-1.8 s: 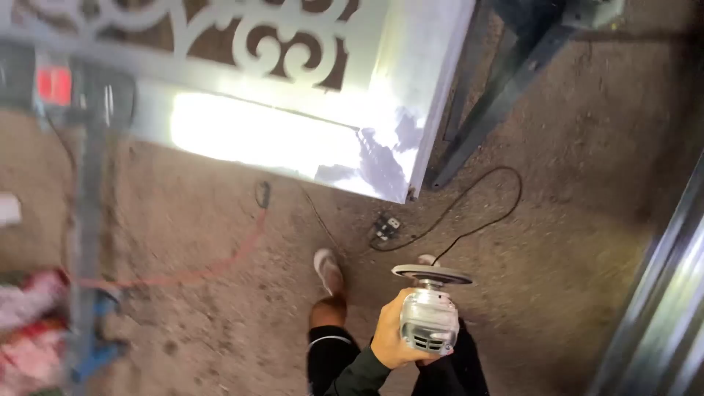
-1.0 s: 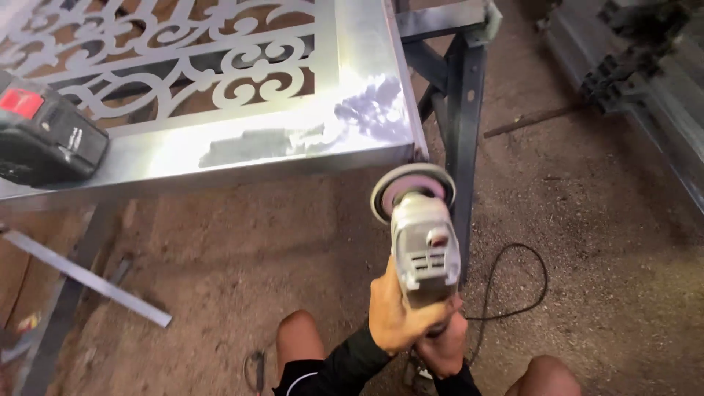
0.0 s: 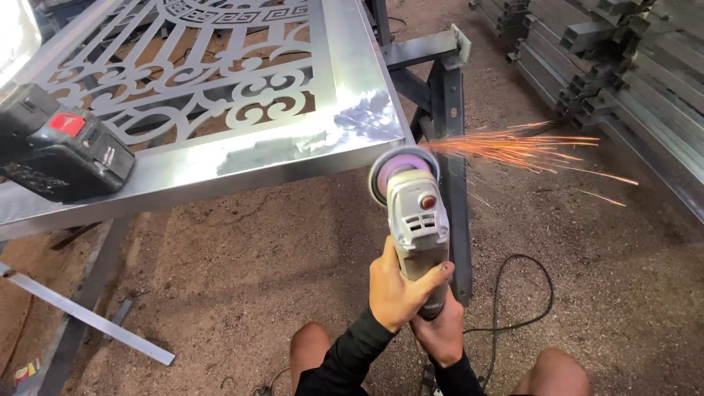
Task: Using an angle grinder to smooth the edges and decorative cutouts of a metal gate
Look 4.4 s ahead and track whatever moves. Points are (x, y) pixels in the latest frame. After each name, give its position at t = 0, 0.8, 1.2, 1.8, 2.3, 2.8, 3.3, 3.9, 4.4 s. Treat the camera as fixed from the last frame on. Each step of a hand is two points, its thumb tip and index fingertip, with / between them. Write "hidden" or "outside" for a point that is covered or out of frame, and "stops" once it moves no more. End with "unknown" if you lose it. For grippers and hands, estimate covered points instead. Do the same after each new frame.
right hand: (403, 303)/(421, 276) (405, 306)/(424, 277) (404, 304)/(425, 275) (409, 313)/(428, 291) (405, 310)/(426, 288) (405, 309)/(423, 290) (405, 313)/(427, 286) (406, 309)/(425, 287) (408, 306)/(426, 276)

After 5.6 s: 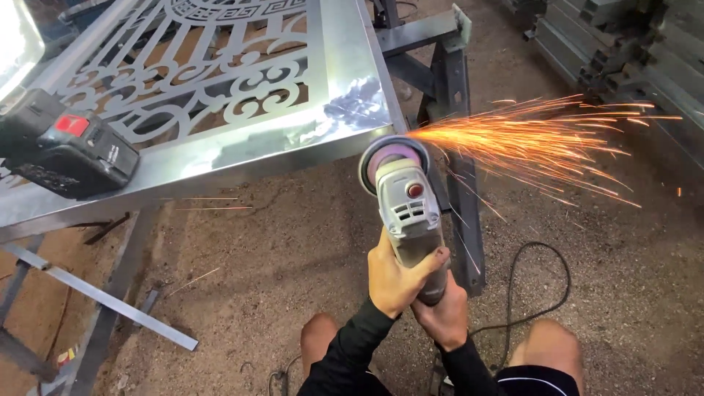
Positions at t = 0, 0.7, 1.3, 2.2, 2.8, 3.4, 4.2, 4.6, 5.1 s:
gray angle grinder: (411, 220) (396, 214) (429, 220) (451, 224) (448, 213) (434, 216) (439, 220) (434, 218) (431, 219)
left hand: (442, 251)/(412, 224) (426, 248)/(395, 218) (459, 258)/(424, 226) (476, 263)/(448, 226) (473, 253)/(445, 219) (463, 252)/(441, 223) (463, 253)/(438, 224) (461, 253)/(438, 226) (458, 254)/(435, 227)
right hand: (408, 291)/(424, 274) (387, 281)/(403, 262) (420, 273)/(434, 258) (438, 286)/(457, 272) (440, 280)/(462, 266) (439, 288)/(467, 273) (436, 295)/(459, 280) stops

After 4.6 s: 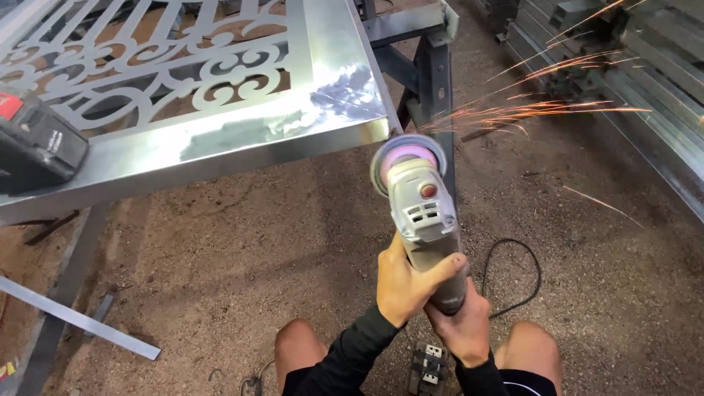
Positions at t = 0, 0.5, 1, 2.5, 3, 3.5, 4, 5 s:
gray angle grinder: (425, 221) (422, 222) (431, 228) (443, 211) (477, 220) (500, 143) (500, 91) (529, 70)
left hand: (459, 260)/(431, 230) (456, 261)/(428, 231) (461, 266)/(434, 238) (478, 252)/(445, 221) (496, 267)/(459, 242) (536, 59)/(503, 128) outside/(528, 41) outside/(542, 1)
right hand: (424, 302)/(448, 286) (423, 303)/(447, 287) (424, 309)/(446, 293) (434, 293)/(456, 275) (465, 324)/(489, 308) (553, 280)/(578, 262) (696, 131)/(673, 124) outside

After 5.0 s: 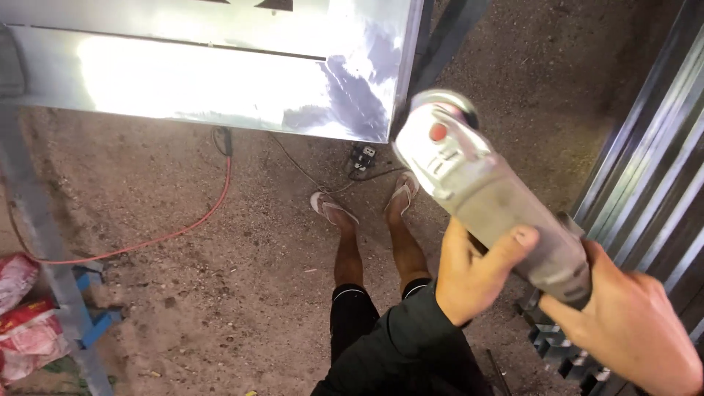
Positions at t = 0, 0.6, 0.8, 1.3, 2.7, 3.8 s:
gray angle grinder: (488, 197) (480, 183) (472, 228) (513, 215) (494, 120) (474, 226)
left hand: (526, 235)/(520, 201) (499, 218)/(504, 194) (512, 256)/(510, 239) (554, 269)/(511, 232) (537, 167)/(505, 127) (549, 269)/(493, 232)
right hand: (547, 303)/(571, 270) (547, 289)/(580, 243) (545, 323)/(569, 278) (527, 317)/(538, 287) (546, 218)/(563, 186) (472, 316)/(461, 292)

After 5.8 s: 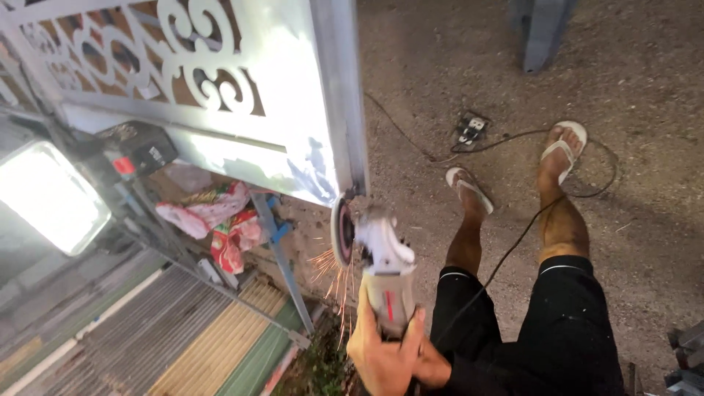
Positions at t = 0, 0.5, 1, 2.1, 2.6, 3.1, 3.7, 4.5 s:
gray angle grinder: (385, 276) (387, 274) (432, 284) (368, 249) (356, 212) (336, 226) (355, 220) (338, 213)
left hand: (419, 312)/(362, 282) (420, 305)/(361, 277) (444, 350)/(410, 302) (311, 328)/(348, 292) (276, 305)/(329, 236) (272, 302)/(310, 242) (266, 304)/(327, 233) (263, 295)/(320, 230)

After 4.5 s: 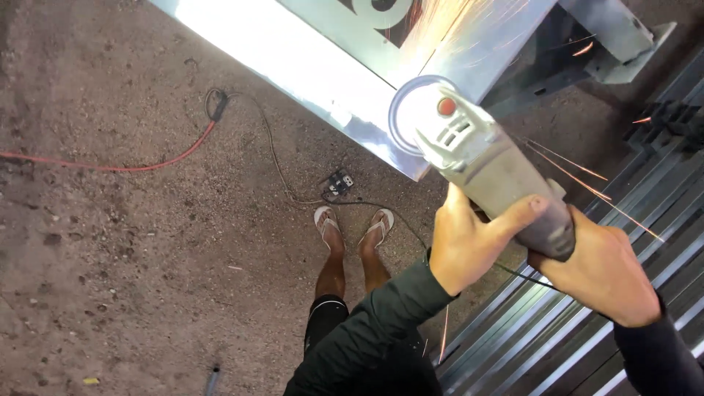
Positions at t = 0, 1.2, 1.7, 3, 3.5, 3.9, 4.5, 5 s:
gray angle grinder: (486, 167) (486, 171) (471, 190) (491, 180) (475, 166) (487, 161) (467, 204) (490, 200)
left hand: (539, 205)/(493, 173) (533, 209)/(494, 178) (532, 226)/(495, 209) (532, 230)/(482, 189) (525, 217)/(486, 177) (532, 212)/(490, 182) (517, 246)/(477, 210) (529, 255)/(486, 220)
right hand: (534, 261)/(548, 216) (524, 262)/(544, 225) (526, 277)/(536, 234) (515, 271)/(532, 249) (509, 266)/(523, 232) (509, 262)/(531, 234) (503, 295)/(524, 264) (507, 298)/(530, 272)

